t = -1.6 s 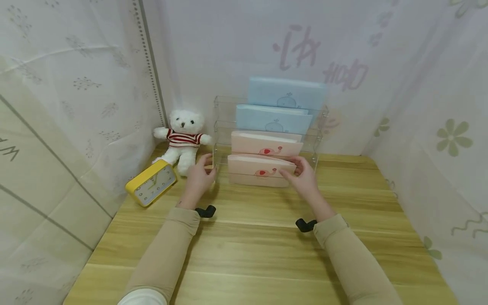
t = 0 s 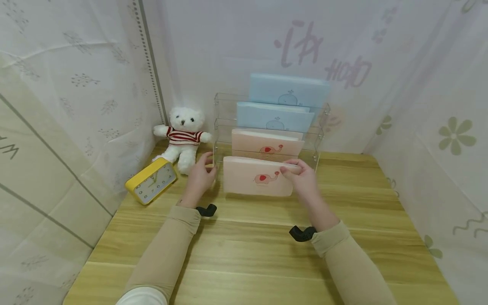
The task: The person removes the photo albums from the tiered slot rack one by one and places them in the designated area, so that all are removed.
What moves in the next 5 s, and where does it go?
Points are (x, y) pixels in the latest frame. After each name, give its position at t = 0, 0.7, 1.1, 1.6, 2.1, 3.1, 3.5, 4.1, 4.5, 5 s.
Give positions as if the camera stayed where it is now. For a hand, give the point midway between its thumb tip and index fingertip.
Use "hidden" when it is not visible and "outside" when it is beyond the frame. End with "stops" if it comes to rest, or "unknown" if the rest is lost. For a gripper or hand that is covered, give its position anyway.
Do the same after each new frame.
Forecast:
pink elephant photo album: (258, 177) (258, 202) (259, 212) (259, 219) (258, 225) stops
right hand: (277, 166) (271, 182) (272, 191) (271, 201) (267, 207) (267, 212) (278, 181) (294, 140) (287, 137) (278, 139)

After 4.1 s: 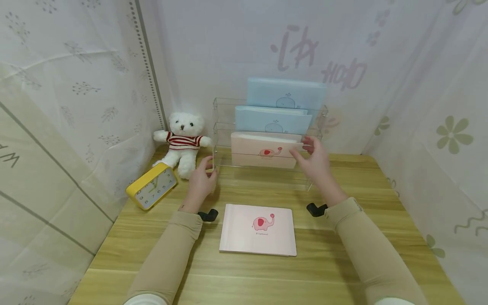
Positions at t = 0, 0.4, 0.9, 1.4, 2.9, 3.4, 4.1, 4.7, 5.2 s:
pink elephant photo album: (258, 229) (258, 229) (258, 229) (258, 229) (258, 229) (258, 229) (258, 238) (257, 253) (256, 255)
pink elephant photo album: (265, 151) (266, 151) (266, 150) (266, 150) (263, 183) (261, 187) (261, 193) (260, 204) (260, 207)
right hand: (293, 142) (285, 139) (277, 141) (278, 140) (276, 171) (274, 173) (273, 179) (270, 188) (268, 191)

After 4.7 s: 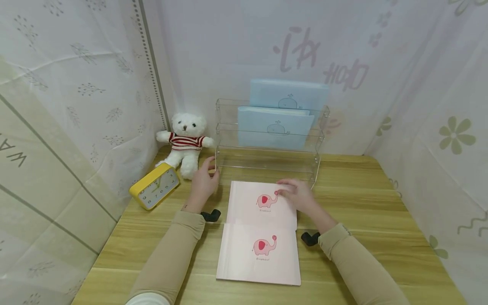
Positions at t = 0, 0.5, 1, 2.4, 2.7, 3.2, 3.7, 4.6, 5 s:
blue whale photo album: (274, 129) (274, 129) (274, 129) (274, 129) (274, 129) (274, 129) (274, 128) (274, 123) (289, 109)
right hand: (272, 188) (270, 191) (269, 192) (284, 159) (300, 126) (300, 108) (288, 113) (289, 112) (316, 106)

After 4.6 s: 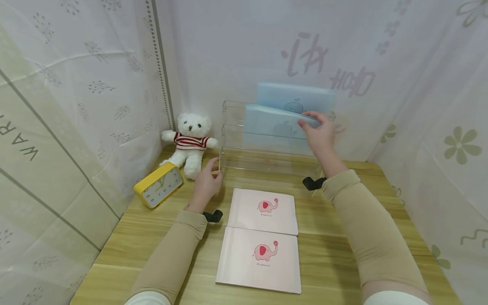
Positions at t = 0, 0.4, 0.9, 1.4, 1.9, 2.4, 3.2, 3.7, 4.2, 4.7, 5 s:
blue whale photo album: (281, 126) (297, 113) (339, 134) (362, 156) (365, 166) (356, 175) (349, 184) (346, 184) (340, 182) (335, 183) (334, 183)
right hand: (295, 116) (322, 111) (369, 148) (387, 174) (387, 183) (377, 187) (370, 191) (368, 192) (359, 190) (353, 192) (350, 193)

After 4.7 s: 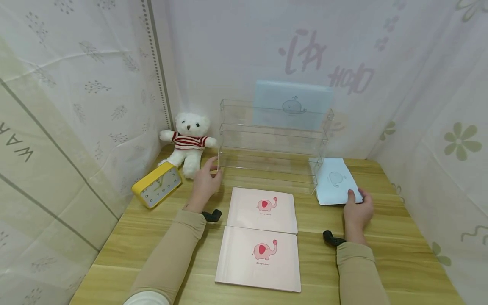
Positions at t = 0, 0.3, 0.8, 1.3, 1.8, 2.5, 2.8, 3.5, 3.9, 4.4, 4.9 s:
blue whale photo album: (291, 105) (291, 105) (291, 105) (291, 105) (291, 105) (291, 105) (291, 105) (291, 105) (291, 97) (309, 93) (322, 143)
right hand: (353, 190) (350, 191) (346, 193) (346, 193) (346, 168) (325, 91) (312, 84) (305, 91) (308, 87) (334, 83) (347, 136)

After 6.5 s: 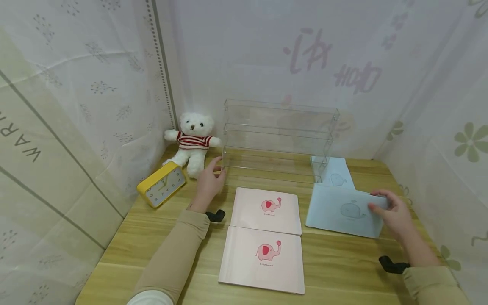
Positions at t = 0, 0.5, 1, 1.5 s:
blue whale photo album: (347, 211) (349, 219) (348, 222) (346, 227)
right hand: (364, 199) (365, 202) (362, 207) (358, 213)

